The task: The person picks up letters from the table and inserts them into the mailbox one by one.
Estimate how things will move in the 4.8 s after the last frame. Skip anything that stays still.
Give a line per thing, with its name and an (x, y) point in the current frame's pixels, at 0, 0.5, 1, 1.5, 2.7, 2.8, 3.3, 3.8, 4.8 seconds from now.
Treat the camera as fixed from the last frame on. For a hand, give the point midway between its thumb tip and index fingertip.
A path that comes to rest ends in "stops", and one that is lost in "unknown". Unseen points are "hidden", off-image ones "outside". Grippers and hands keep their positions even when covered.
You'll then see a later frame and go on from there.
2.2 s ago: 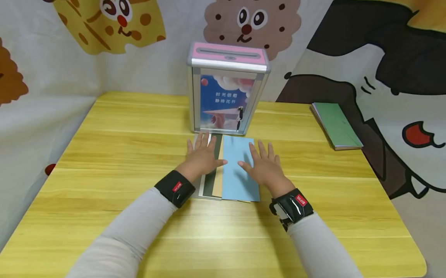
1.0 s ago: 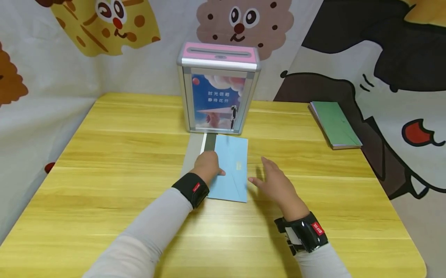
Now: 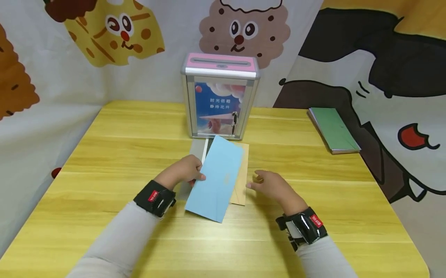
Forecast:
light blue envelope: (216, 178) (250, 127) (250, 67) (232, 37) (228, 45) (227, 46) (226, 54) (225, 60) hidden
left hand: (202, 176) (222, 137) (224, 64) (213, 39) (209, 41) (209, 45) (213, 44) (212, 58) (214, 54)
right hand: (253, 178) (257, 145) (266, 66) (246, 41) (247, 44) (250, 38) (248, 44) (245, 57) (253, 64)

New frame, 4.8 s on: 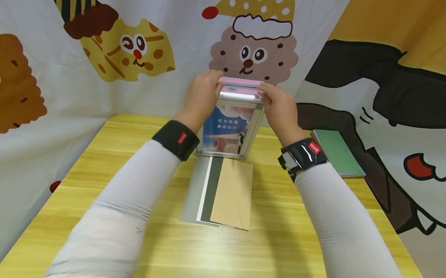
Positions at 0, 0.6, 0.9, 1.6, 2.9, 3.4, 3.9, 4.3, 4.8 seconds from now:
tan envelope: (233, 193) (233, 193) (233, 193) (235, 193) (231, 197) (252, 172) (261, 123) (259, 84) (247, 60)
left hand: (226, 79) (220, 170) (224, 187) (229, 191) (222, 192) (235, 176) (234, 128) (233, 83) (224, 61)
right hand: (263, 90) (275, 180) (264, 192) (262, 194) (265, 200) (267, 187) (274, 138) (275, 84) (264, 63)

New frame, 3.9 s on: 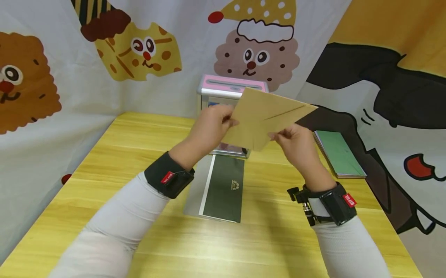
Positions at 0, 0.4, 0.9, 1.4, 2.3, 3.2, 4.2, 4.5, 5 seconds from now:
tan envelope: (261, 120) (260, 83) (249, 60) (244, 64) (244, 74) (242, 79) hidden hidden hidden
left hand: (236, 123) (235, 81) (228, 61) (224, 70) (228, 74) (232, 71) (225, 83) stops
right hand: (274, 135) (275, 83) (265, 63) (259, 73) (265, 76) (262, 75) (256, 86) (257, 84) (262, 84)

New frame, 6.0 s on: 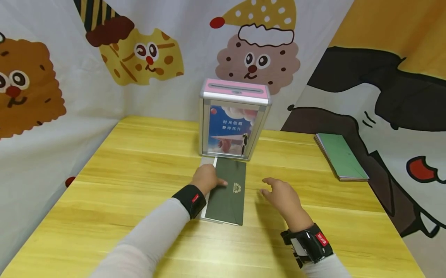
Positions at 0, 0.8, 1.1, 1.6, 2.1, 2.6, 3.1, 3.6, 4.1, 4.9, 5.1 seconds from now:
dark green envelope: (226, 191) (223, 192) (221, 191) (208, 198) (221, 193) (241, 159) (262, 104) (252, 75) (248, 71) (243, 78) (243, 78)
left hand: (222, 183) (219, 187) (213, 185) (198, 187) (207, 181) (228, 159) (242, 99) (234, 66) (232, 70) (231, 74) (231, 75)
right hand: (266, 187) (266, 189) (265, 188) (261, 189) (242, 200) (260, 169) (282, 106) (273, 68) (267, 71) (259, 86) (262, 78)

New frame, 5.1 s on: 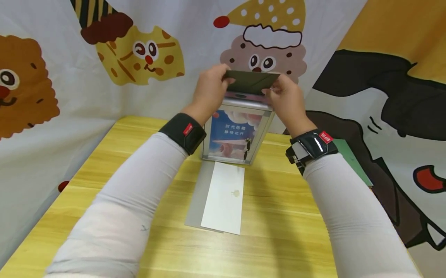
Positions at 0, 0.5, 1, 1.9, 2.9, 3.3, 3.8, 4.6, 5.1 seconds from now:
dark green envelope: (249, 83) (247, 86) (247, 88) (245, 92) hidden hidden hidden hidden hidden
left hand: (236, 78) (234, 84) (234, 79) (229, 88) (224, 95) (216, 156) (219, 190) (215, 192) (208, 189)
right hand: (268, 82) (269, 81) (266, 84) (265, 92) (276, 100) (279, 154) (256, 190) (258, 196) (262, 196)

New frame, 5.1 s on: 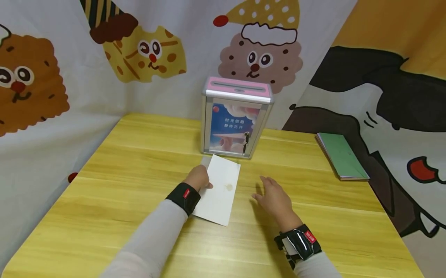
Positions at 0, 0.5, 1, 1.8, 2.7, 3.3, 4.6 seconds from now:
white envelope: (218, 190) (216, 193) (247, 160) (263, 89) (250, 62) (247, 68) (245, 78)
left hand: (209, 183) (206, 183) (229, 159) (239, 88) (229, 67) (228, 75) (235, 68)
right hand: (260, 187) (255, 192) (256, 175) (275, 92) (263, 70) (260, 78) (265, 79)

